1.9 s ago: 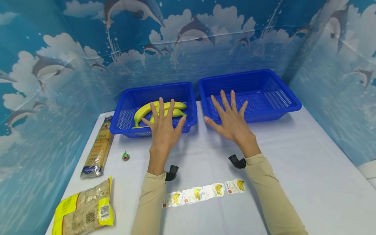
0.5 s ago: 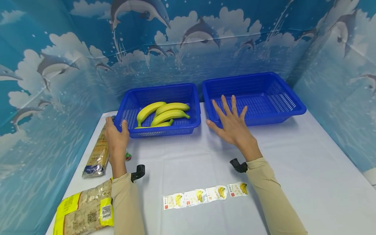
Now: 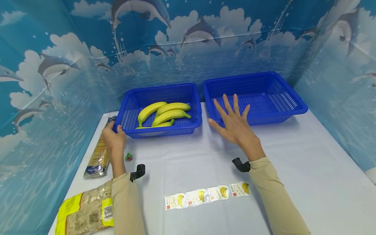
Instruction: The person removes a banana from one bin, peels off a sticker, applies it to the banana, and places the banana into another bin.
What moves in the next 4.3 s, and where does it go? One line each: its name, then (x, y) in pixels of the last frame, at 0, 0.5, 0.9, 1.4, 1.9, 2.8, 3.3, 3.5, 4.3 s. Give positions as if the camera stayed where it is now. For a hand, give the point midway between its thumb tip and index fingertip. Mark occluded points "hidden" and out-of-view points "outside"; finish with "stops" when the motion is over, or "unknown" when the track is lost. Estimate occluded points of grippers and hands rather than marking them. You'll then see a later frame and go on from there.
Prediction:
yellow banana: (174, 106) (174, 106) (174, 106) (174, 106) (174, 106) (171, 106) (172, 104) (173, 102) (185, 102)
right hand: (218, 109) (202, 102) (179, 96) (173, 99) (175, 102) (181, 105) (182, 102) (184, 101) (198, 101)

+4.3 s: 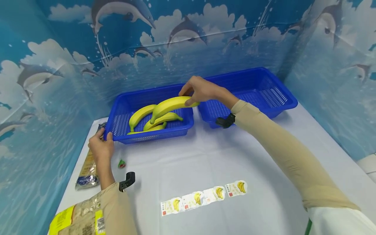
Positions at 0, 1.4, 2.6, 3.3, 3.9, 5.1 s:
yellow banana: (174, 103) (208, 152) stops
left hand: (110, 130) (112, 131) (209, 154) (230, 188) stops
right hand: (187, 101) (223, 151) (219, 153) (220, 153) (222, 150) (225, 145)

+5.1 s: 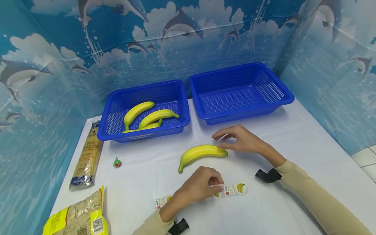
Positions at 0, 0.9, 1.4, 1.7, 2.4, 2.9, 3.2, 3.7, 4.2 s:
white banana sticker: (235, 189) (223, 163) (223, 163) (222, 164) (220, 165) (222, 167) (225, 168) stops
strip of banana stickers: (201, 195) (196, 178) (193, 178) (193, 179) (194, 179) (194, 180) (195, 181) (195, 183) (195, 186)
left hand: (228, 188) (215, 165) (216, 165) (217, 166) (217, 164) (218, 167) (218, 168) (218, 170) (219, 174)
right hand: (221, 143) (221, 162) (221, 164) (221, 164) (222, 163) (224, 166) stops

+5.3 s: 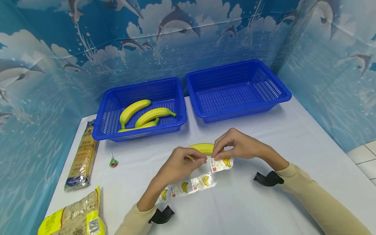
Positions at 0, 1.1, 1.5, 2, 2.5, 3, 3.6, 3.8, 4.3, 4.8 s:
white banana sticker: (222, 164) (211, 159) (207, 155) (203, 152) (202, 149) stops
left hand: (211, 161) (206, 156) (202, 153) (199, 151) (197, 148) (199, 152) stops
right hand: (221, 160) (217, 155) (218, 148) (215, 145) (213, 144) (212, 143) (211, 143) (211, 143) (211, 143) (208, 146)

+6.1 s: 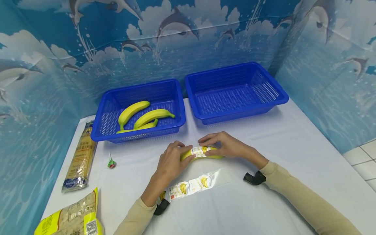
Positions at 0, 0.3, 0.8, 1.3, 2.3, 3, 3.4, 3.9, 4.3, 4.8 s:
yellow banana: (198, 153) (198, 153) (200, 152) (202, 147) (216, 128) (226, 95) (219, 91) (216, 88) (215, 91) (216, 94)
white banana sticker: (200, 151) (201, 152) (202, 152) (204, 147) (217, 127) (227, 92) (221, 88) (218, 86) (217, 89) (217, 91)
left hand: (199, 151) (199, 152) (199, 153) (200, 148) (204, 135) (201, 121) stops
right hand: (208, 151) (210, 151) (214, 147) (216, 142) (226, 120) (233, 86) (227, 83) (226, 82) (226, 85) (225, 86)

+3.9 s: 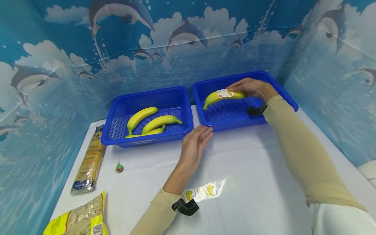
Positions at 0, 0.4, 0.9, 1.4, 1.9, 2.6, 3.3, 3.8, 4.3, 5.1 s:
yellow banana: (224, 95) (223, 98) (224, 101) stops
white banana sticker: (226, 93) (225, 96) (225, 98) stops
left hand: (207, 127) (207, 128) (207, 128) (208, 128) (209, 129) (209, 129) (211, 128) (211, 130) (176, 129) (115, 129)
right hand: (233, 89) (233, 92) (233, 93) (232, 93) (236, 93) (240, 102) (231, 104) (230, 101) (228, 108) (203, 130)

